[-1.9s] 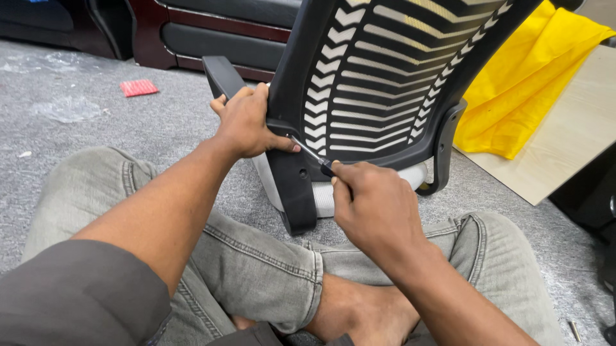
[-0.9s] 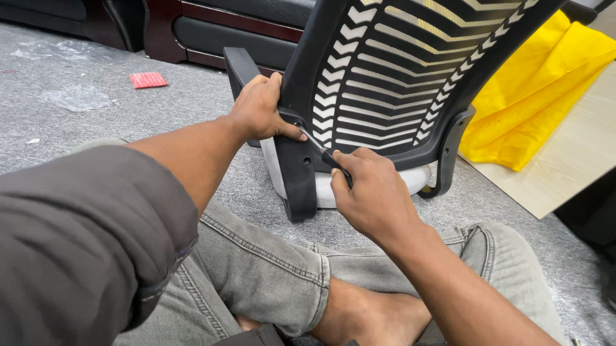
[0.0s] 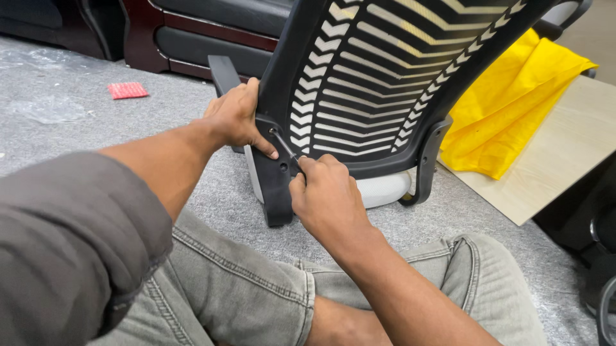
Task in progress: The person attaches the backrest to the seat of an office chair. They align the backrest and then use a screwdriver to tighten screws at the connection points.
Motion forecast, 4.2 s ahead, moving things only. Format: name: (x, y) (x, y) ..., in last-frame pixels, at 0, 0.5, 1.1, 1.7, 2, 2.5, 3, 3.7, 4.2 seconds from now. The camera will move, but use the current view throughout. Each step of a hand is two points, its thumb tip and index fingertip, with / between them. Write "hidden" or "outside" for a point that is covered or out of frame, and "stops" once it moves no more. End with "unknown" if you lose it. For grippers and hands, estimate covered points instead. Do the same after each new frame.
black-handled screwdriver: (296, 162) (311, 159) (319, 161) stops
black and white office chair: (342, 106) (312, 105) (311, 108) stops
left hand: (273, 159)/(258, 97) (281, 158)/(249, 103) (283, 146)/(250, 103) stops
right hand: (298, 174)/(301, 164) (319, 169)/(317, 152) (332, 173)/(327, 155) (338, 169)/(336, 163) (344, 158)/(336, 164) (338, 171)/(336, 161) (345, 155)/(340, 164) (339, 166)/(330, 163) (335, 175)/(333, 156)

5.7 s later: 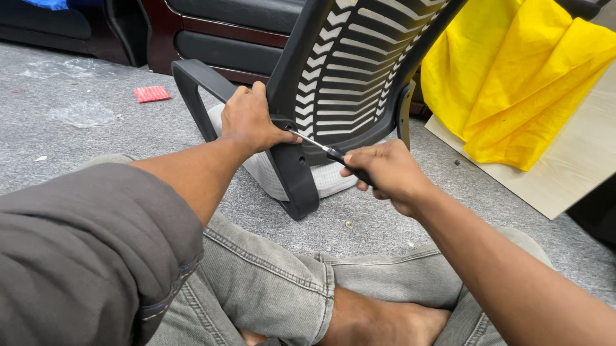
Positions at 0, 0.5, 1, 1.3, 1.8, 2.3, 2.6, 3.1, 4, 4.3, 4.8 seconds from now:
right hand: (353, 161)/(347, 158) (344, 164)/(343, 149) (349, 173)/(349, 160) (347, 156)/(341, 162) (345, 166)/(344, 152) (348, 168)/(347, 155) (346, 156)/(338, 161) (347, 159)/(343, 147) (343, 152)/(337, 157) (340, 164)/(341, 155) (335, 154)/(336, 168)

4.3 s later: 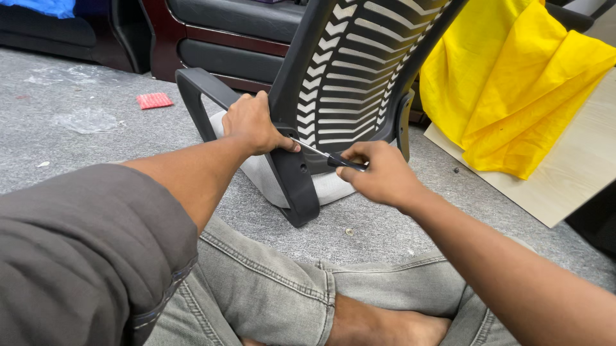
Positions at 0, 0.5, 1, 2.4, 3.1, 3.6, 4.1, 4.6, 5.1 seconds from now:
black-handled screwdriver: (333, 159) (331, 165) (331, 165) (338, 173) (390, 179) (437, 181) (505, 194) (592, 245) (613, 306)
black and white office chair: (324, 110) (324, 109) (324, 110) (321, 108) (313, 104) (320, 102) stops
brass-colored screw: (291, 137) (290, 137) (290, 136) (275, 130) stops
left hand: (299, 152)/(265, 110) (297, 153)/(262, 109) (298, 152)/(264, 111) (290, 148)/(258, 104) (273, 144)/(253, 99) (330, 156)/(292, 100) (431, 171)/(425, 166) (550, 217)/(540, 211) (604, 271)/(595, 259)
right hand: (342, 171)/(343, 162) (337, 161)/(338, 175) (338, 169)/(342, 177) (346, 178)/(345, 188) (385, 185)/(385, 203) (426, 186)/(430, 204) (485, 201)/(489, 212) (561, 251)/(562, 254) (587, 315)/(588, 314)

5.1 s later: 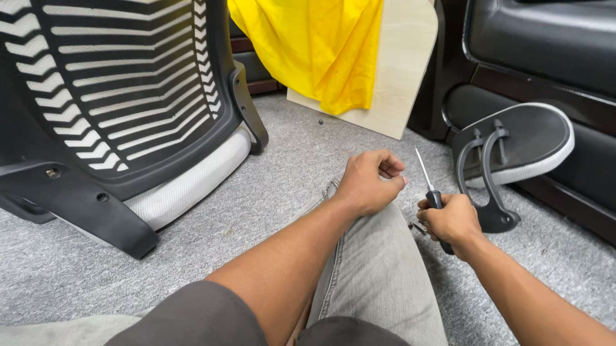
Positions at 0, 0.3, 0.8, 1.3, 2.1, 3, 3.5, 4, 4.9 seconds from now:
black-handled screwdriver: (433, 197) (423, 212) (426, 211) (412, 189) (366, 141) (284, 161) (242, 167) (205, 181) (205, 186)
black and white office chair: (125, 108) (125, 108) (125, 108) (125, 108) (125, 108) (125, 108) (125, 108) (125, 108) (136, 127)
brass-colored screw: hidden hidden hidden hidden (349, 153) (270, 174) (228, 183) (192, 196) (187, 199)
left hand: (404, 179)/(399, 170) (403, 181)/(397, 173) (399, 175)/(397, 170) (374, 163)/(373, 158) (280, 156)/(279, 148) (190, 177)/(192, 166) (147, 186)/(142, 177) (83, 201)/(59, 211) (81, 189)/(91, 200)
right hand: (420, 214)/(422, 211) (411, 228)/(416, 221) (413, 224)/(417, 225) (400, 202)/(402, 203) (351, 156)/(361, 155) (269, 178)/(283, 175) (227, 189)/(240, 185) (188, 204)/(202, 201) (183, 207)/(193, 203)

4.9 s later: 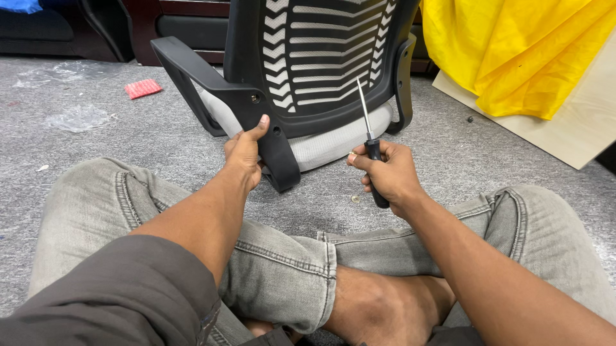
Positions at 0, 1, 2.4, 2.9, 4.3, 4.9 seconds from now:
black-handled screwdriver: (372, 145) (362, 144) (333, 146) (333, 147) (329, 148) (317, 153)
black and white office chair: (307, 75) (315, 83) (322, 90) stops
brass-colored screw: (352, 153) (339, 151) (311, 145) stops
left hand: (268, 117)/(263, 129) (295, 143)/(281, 134) (299, 141)/(291, 142) (293, 151)/(292, 148) stops
right hand: (348, 159)/(354, 158) (342, 156)/(343, 155) (312, 154)/(313, 153) (313, 154)/(315, 155) (309, 152)/(311, 158) (308, 161)/(308, 155)

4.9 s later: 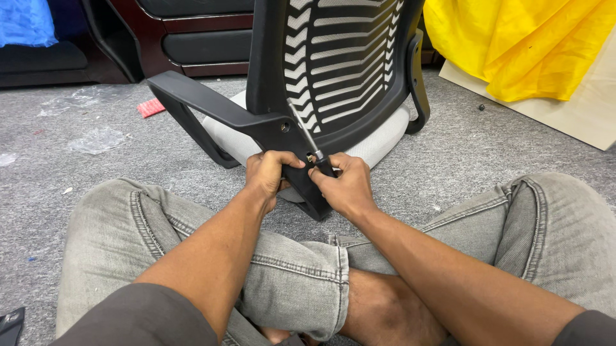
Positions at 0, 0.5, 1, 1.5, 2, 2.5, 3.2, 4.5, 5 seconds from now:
black-handled screwdriver: (321, 161) (309, 178) (318, 165) (363, 157) (399, 145) (424, 138) (445, 117) (435, 112) (447, 131)
black and white office chair: (323, 94) (323, 95) (322, 95) (311, 92) (317, 91) (314, 91) (308, 87) (315, 84) (328, 88)
brass-colored screw: (311, 158) (311, 157) (302, 155) (292, 153) stops
left hand: (297, 162)/(293, 160) (296, 163)/(292, 162) (292, 166)/(293, 159) (264, 163)/(268, 156) (282, 138)/(249, 139) (288, 137)/(265, 146) (274, 132)/(244, 143) (263, 122)/(241, 135) (255, 121)/(238, 130)
right hand: (313, 171)/(312, 164) (315, 190)/(312, 170) (315, 179)/(314, 172) (346, 160)/(343, 164) (386, 140)/(384, 146) (411, 134)/(408, 140) (430, 114)/(426, 119) (412, 128)/(431, 121) (418, 146)/(447, 138)

